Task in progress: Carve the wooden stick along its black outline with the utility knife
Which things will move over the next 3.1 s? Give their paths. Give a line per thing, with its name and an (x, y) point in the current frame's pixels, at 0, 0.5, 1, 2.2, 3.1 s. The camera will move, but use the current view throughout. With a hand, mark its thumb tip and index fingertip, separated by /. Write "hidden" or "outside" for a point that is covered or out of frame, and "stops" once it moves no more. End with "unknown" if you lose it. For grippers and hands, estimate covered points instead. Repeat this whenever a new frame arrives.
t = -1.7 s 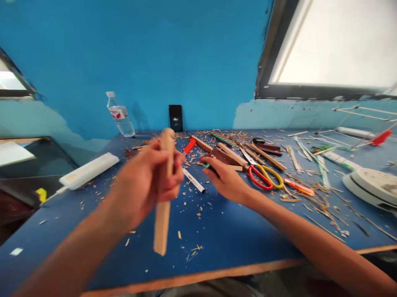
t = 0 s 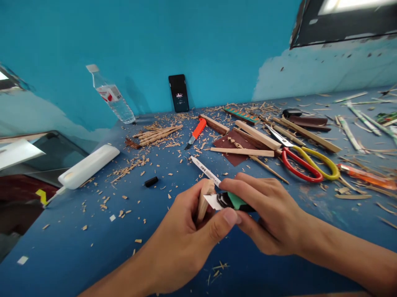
wooden stick with black outline: (203, 206) (198, 214) (193, 235) (208, 211) (198, 233)
green and black utility knife: (237, 200) (228, 194) (228, 191) (234, 204) (243, 180)
left hand: (245, 220)/(220, 216) (225, 193)/(216, 210) (228, 191)/(206, 207) (246, 218)/(221, 220) (229, 205)/(216, 206)
right hand: (230, 213)/(224, 197) (224, 199)/(222, 181) (222, 194)/(224, 177) (232, 221)/(223, 206) (231, 194)/(226, 175)

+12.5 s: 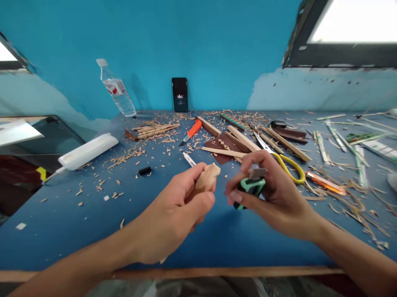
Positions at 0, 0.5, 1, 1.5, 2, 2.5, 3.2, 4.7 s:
wooden stick with black outline: (203, 186) (202, 197) (204, 200) (204, 197) (203, 194) (192, 221) (208, 187) (187, 217)
green and black utility knife: (249, 188) (221, 203) (225, 207) (224, 202) (219, 195) (215, 184) (243, 184) (231, 167)
left hand: (224, 193)/(210, 199) (237, 226)/(202, 216) (234, 228)/(204, 218) (234, 219)/(200, 213) (230, 205)/(206, 211) (228, 191)/(206, 204) (216, 195)/(219, 194) (198, 179)/(216, 203)
right hand: (232, 191)/(243, 177) (220, 200)/(213, 196) (224, 201)/(215, 198) (224, 197)/(215, 192) (221, 188)/(215, 187) (221, 179)/(214, 176) (211, 186)/(221, 186) (226, 169)/(226, 163)

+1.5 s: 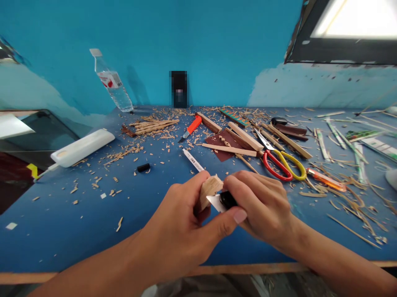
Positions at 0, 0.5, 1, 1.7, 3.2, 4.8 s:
wooden stick with black outline: (207, 195) (206, 192) (196, 220) (211, 184) (191, 216) (173, 220)
green and black utility knife: (230, 200) (223, 193) (218, 181) (250, 182) (237, 164) (233, 172)
left hand: (240, 218)/(204, 212) (235, 203)/(209, 210) (234, 189)/(209, 202) (220, 192)/(222, 191) (201, 176)/(222, 201) (191, 166)/(213, 190)
right hand: (228, 194)/(219, 190) (226, 186)/(218, 184) (224, 176)/(217, 173) (216, 183)/(226, 183) (229, 165)/(229, 160) unknown

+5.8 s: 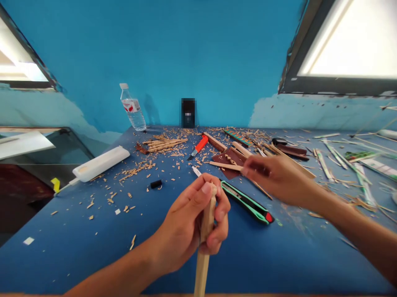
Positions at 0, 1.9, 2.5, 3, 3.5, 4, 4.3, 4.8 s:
wooden stick with black outline: (205, 239) (237, 237) (185, 206) (207, 197) (220, 191) (221, 195) (227, 203) (207, 203)
green and black utility knife: (247, 203) (247, 203) (247, 203) (247, 203) (247, 203) (247, 203) (247, 203) (245, 191)
left hand: (212, 181)/(218, 199) (253, 231)/(254, 227) (196, 179)/(209, 173) (201, 167)/(203, 183) (187, 166)/(210, 170) (199, 178)/(203, 170) (203, 179)/(203, 173) (196, 215)/(194, 213)

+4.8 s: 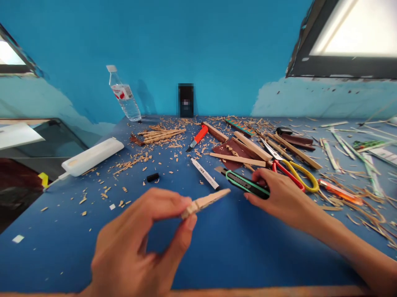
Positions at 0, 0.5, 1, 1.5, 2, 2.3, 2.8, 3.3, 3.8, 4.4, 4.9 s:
wooden stick with black outline: (207, 201) (189, 225) (193, 239) (209, 198) (210, 198) (210, 197) (208, 197) (203, 199) stops
green and black utility knife: (248, 185) (241, 267) (253, 190) (242, 194) (240, 197) (238, 198) (235, 199) (229, 196) stops
left hand: (195, 215)/(191, 214) (156, 227)/(150, 225) (203, 181)/(204, 180) (236, 210)/(224, 199) (248, 208)/(229, 199) (246, 197)/(229, 200) (238, 197)/(228, 200) (225, 185)/(215, 203) (227, 199)/(213, 205) (228, 187)/(217, 208) (234, 192)/(225, 196)
right hand: (248, 193)/(256, 186) outside/(239, 236) (245, 201)/(240, 178) (236, 208)/(236, 189) (237, 215)/(236, 194) (238, 213)/(234, 193) (231, 211)/(232, 192) (225, 202)/(228, 188) (226, 214)/(227, 196) (226, 205)/(230, 188) (229, 211)/(228, 193)

